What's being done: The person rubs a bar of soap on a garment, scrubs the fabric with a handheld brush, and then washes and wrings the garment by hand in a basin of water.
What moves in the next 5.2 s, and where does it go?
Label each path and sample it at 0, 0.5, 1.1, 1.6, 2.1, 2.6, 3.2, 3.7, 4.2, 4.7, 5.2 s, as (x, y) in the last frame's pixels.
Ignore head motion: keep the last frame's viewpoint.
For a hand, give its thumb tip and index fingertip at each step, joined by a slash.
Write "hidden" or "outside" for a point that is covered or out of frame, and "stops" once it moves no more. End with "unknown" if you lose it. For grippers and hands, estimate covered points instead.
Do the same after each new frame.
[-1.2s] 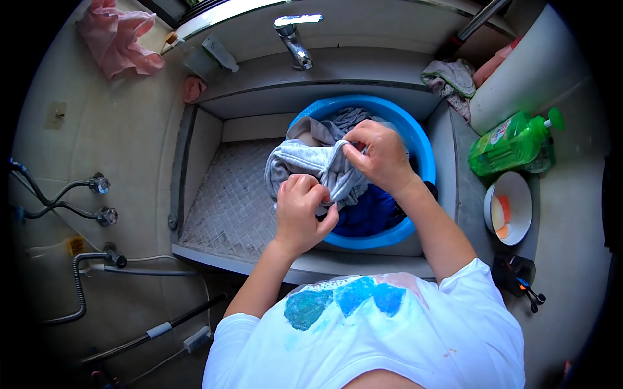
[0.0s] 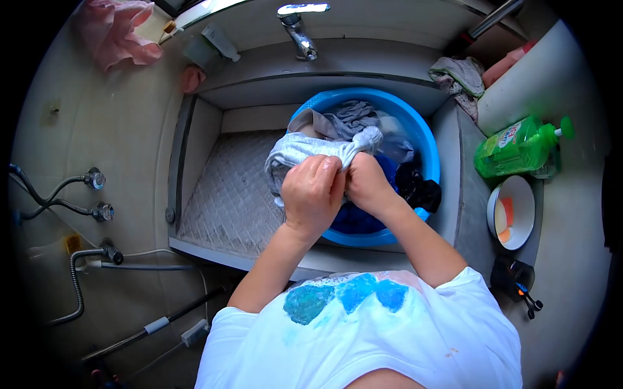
light gray garment: (313, 156) (316, 168) (318, 167) (325, 163) (325, 165) (330, 161) (347, 171) (357, 157) (352, 159) (350, 161) (345, 154)
left hand: (340, 171)/(338, 168) (359, 200)/(357, 195) (361, 206)/(357, 202) (372, 203)/(367, 196) (369, 205)/(364, 200) (360, 198)/(354, 181) (321, 170)/(301, 149) (360, 160)/(353, 129) (346, 153)/(339, 137) (344, 150)/(327, 106) (306, 88)/(300, 94)
right hand: (339, 172)/(331, 166) (322, 181)/(315, 153) (313, 173)/(310, 149) (322, 170)/(319, 147) (323, 171)/(322, 147) (331, 171)/(328, 149) (393, 212)/(383, 193) (369, 158)/(367, 135) (360, 149)/(367, 130) (359, 95)/(342, 99) (378, 125)/(334, 122)

